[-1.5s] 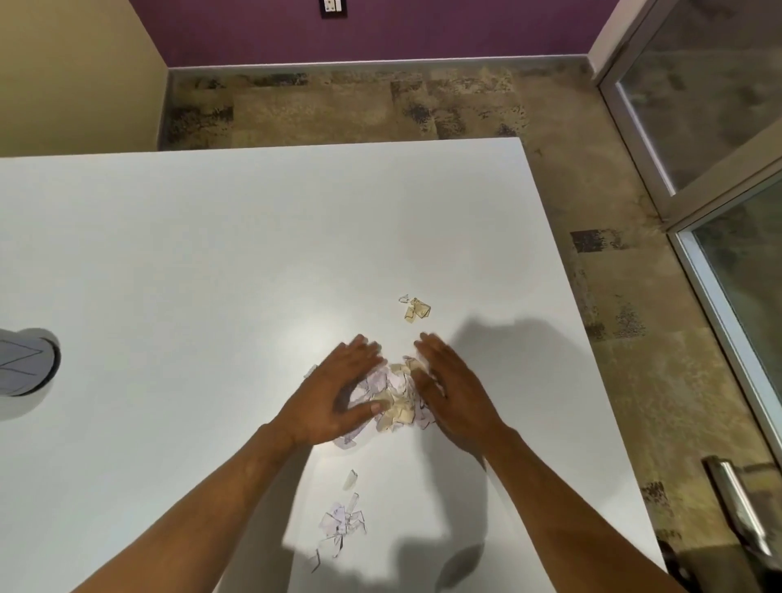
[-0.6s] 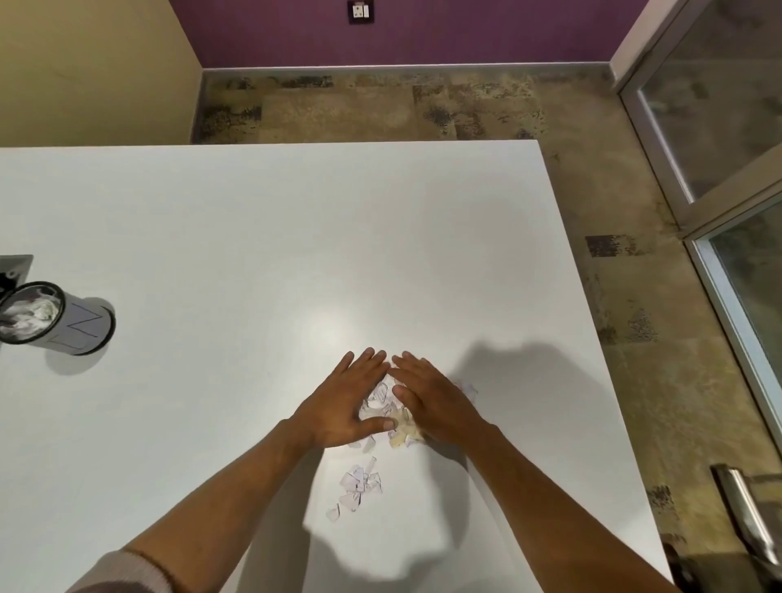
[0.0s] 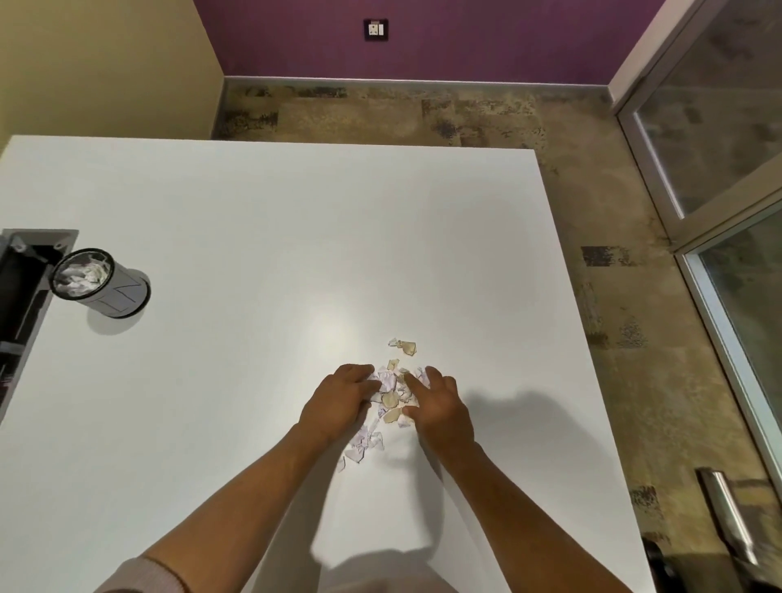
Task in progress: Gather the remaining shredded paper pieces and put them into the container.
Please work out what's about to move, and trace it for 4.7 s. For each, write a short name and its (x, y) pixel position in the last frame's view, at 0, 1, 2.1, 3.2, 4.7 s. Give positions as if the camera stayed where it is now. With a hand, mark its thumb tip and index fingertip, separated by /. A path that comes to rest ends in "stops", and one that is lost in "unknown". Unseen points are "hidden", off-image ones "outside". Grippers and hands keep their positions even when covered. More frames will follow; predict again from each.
bunch of white paper shreds: (376, 384) (327, 387) (68, 327) (106, 272) hidden
bunch of beige and white paper shreds: (417, 381) (424, 406) (149, 338) (119, 294) (58, 263)
left hand: (360, 411)/(374, 396) (338, 397)/(335, 390) (83, 334)/(81, 325) (85, 277)/(103, 263) (133, 387)/(128, 358)
right hand: (406, 420)/(407, 385) (416, 400)/(419, 393) (146, 337)/(145, 331) (118, 292)/(120, 286) (50, 259)/(58, 253)

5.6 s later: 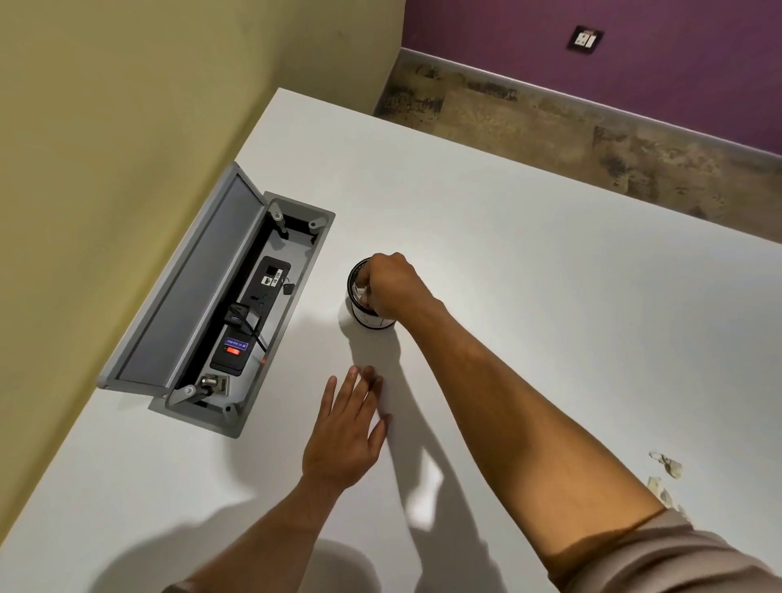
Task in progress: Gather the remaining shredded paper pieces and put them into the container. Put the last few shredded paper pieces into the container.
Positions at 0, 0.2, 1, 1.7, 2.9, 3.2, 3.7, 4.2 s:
bunch of white paper shreds: (621, 569) (621, 569) (621, 569) (621, 569) (621, 569) (621, 569) (623, 565) (629, 588)
wad of white and beige paper shreds: (653, 523) (653, 523) (653, 523) (653, 523) (653, 523) (653, 523) (631, 525) (619, 542)
left hand: (386, 418)/(376, 377) (385, 418)/(375, 376) (386, 420)/(377, 379) (386, 419)/(376, 386) outside/(568, 521) outside/(588, 514) outside/(593, 499) outside/(612, 500)
right hand: (371, 297)/(365, 285) (376, 297)/(357, 285) (381, 298)/(371, 289) (466, 369)/(453, 359) outside/(690, 585) (698, 575)/(707, 531) (661, 505)/(651, 467) (661, 570)/(637, 517)

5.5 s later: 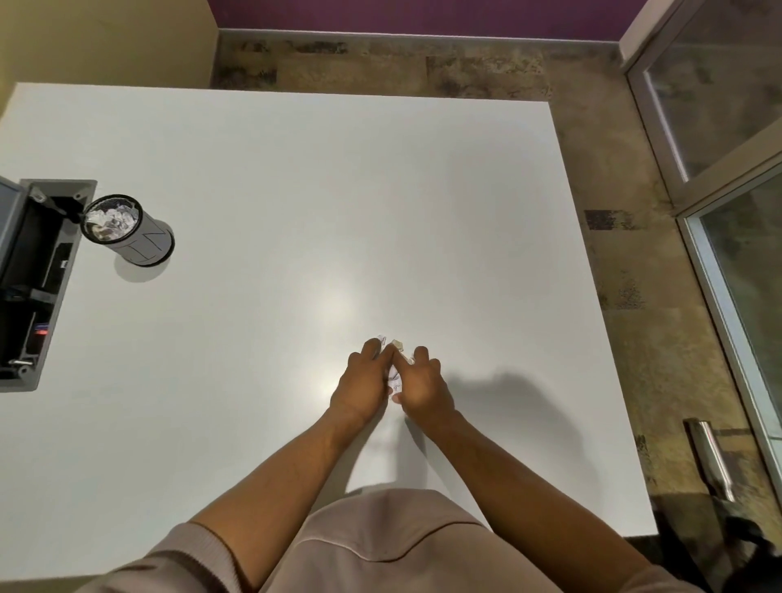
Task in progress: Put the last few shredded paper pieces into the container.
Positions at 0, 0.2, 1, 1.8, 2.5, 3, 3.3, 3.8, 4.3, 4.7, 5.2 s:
bunch of white paper shreds: (392, 378) (388, 373) (369, 378) (267, 345) (111, 256) (137, 220) (145, 221) (117, 222) (131, 217) (104, 220) (104, 220)
wad of white and beige paper shreds: (400, 352) (399, 360) (416, 372) (331, 348) (203, 287) (205, 283) (198, 284) (198, 291) (197, 296) (181, 277) (142, 228)
left hand: (391, 371)/(399, 355) (377, 384)/(386, 380) (360, 378)/(367, 374) (263, 352)/(258, 341) (101, 253)/(95, 243) (102, 221)/(118, 216) (114, 224)/(122, 218) (89, 212)/(114, 210) (100, 226)/(126, 226) (76, 255)/(86, 255) (165, 334)/(158, 308)
right hand: (398, 382)/(395, 353) (410, 398)/(400, 383) (408, 380)/(414, 393) (308, 361)/(310, 353) (169, 296)/(171, 288) (171, 291)/(172, 287) (164, 289)/(162, 294) (164, 294)/(164, 303) (164, 302)/(164, 310) (146, 282)/(148, 284) (116, 233)/(114, 240)

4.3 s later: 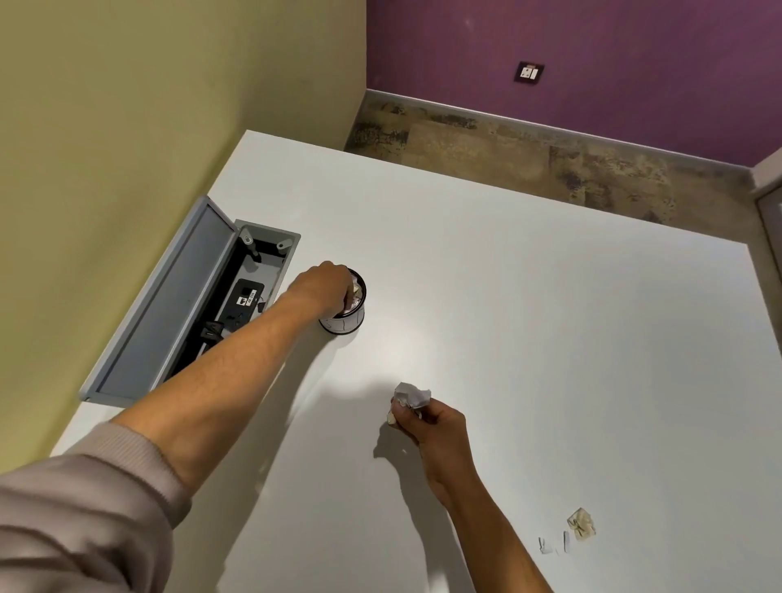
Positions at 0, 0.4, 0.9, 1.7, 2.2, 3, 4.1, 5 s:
bunch of white paper shreds: (354, 293) (335, 294) (335, 294) hidden hidden hidden hidden hidden
wad of white and beige paper shreds: (411, 397) (398, 373) (369, 312) (316, 291) (320, 292) (317, 296) (320, 292) (340, 299)
left hand: (329, 299)/(345, 300) (313, 330)/(315, 328) (347, 416)/(340, 382) (348, 416)/(339, 379) (348, 416)/(338, 380) (349, 416)/(339, 381) (348, 417)/(339, 382) (408, 477)/(399, 440)
right hand: (396, 407)/(392, 415) (383, 381)/(379, 380) (360, 319)/(360, 328) (333, 295)/(331, 296) (340, 288)/(325, 279) (335, 299)/(331, 302) (340, 294)/(337, 300) (560, 520)/(547, 496)

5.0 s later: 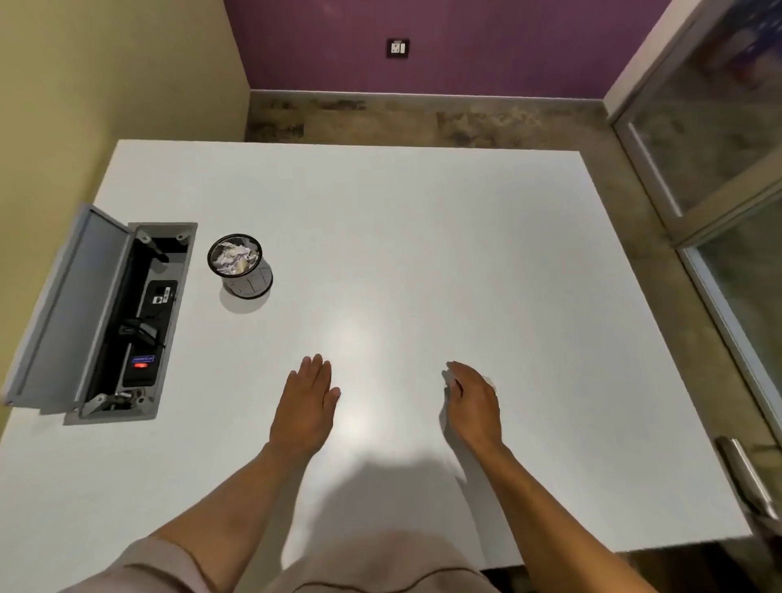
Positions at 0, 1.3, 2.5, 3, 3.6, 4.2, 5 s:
small bunch of beige paper scraps: hidden (485, 412) (522, 425) (533, 437) (553, 446) (563, 458) (545, 456)
left hand: (334, 387)/(325, 366) (467, 425)/(477, 419) (517, 422)/(532, 419) (513, 426)/(525, 410) (509, 444)/(470, 397) (490, 437)/(501, 417) (453, 464)/(462, 462)
right hand: (455, 378)/(446, 367) (509, 433)/(501, 412) (519, 413)/(508, 417) (530, 417)/(515, 421) (549, 422)/(532, 432) (558, 434)/(544, 443) (541, 433)/(523, 442)

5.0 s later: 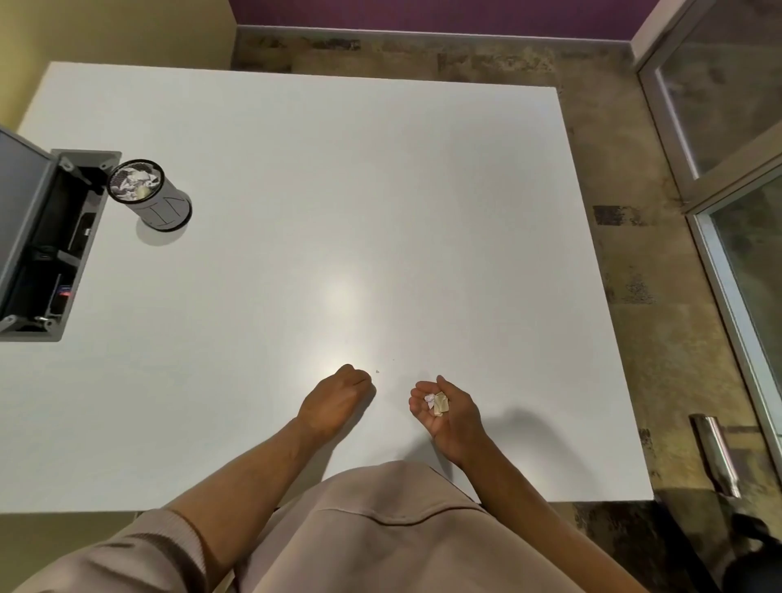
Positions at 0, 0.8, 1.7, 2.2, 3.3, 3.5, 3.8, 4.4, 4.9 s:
small bunch of beige paper scraps: (437, 402) (427, 402) (442, 405) (441, 410) (396, 389) (372, 375) (332, 360) (263, 327) (217, 266)
left hand: (349, 405)/(355, 403) (411, 392)/(433, 386) (387, 389)/(383, 356) (385, 373)/(389, 366) (378, 376)/(388, 384) (353, 365)/(366, 358) (310, 351)/(321, 345) (190, 309)/(207, 291) (183, 305)/(192, 295)
right hand: (435, 379)/(415, 387) (420, 379)/(403, 380) (440, 386)/(422, 390) (441, 389)/(422, 395) (390, 367)/(380, 372) (364, 351)/(354, 353) (322, 337)/(313, 341) (259, 305)/(238, 312) (212, 245)/(190, 247)

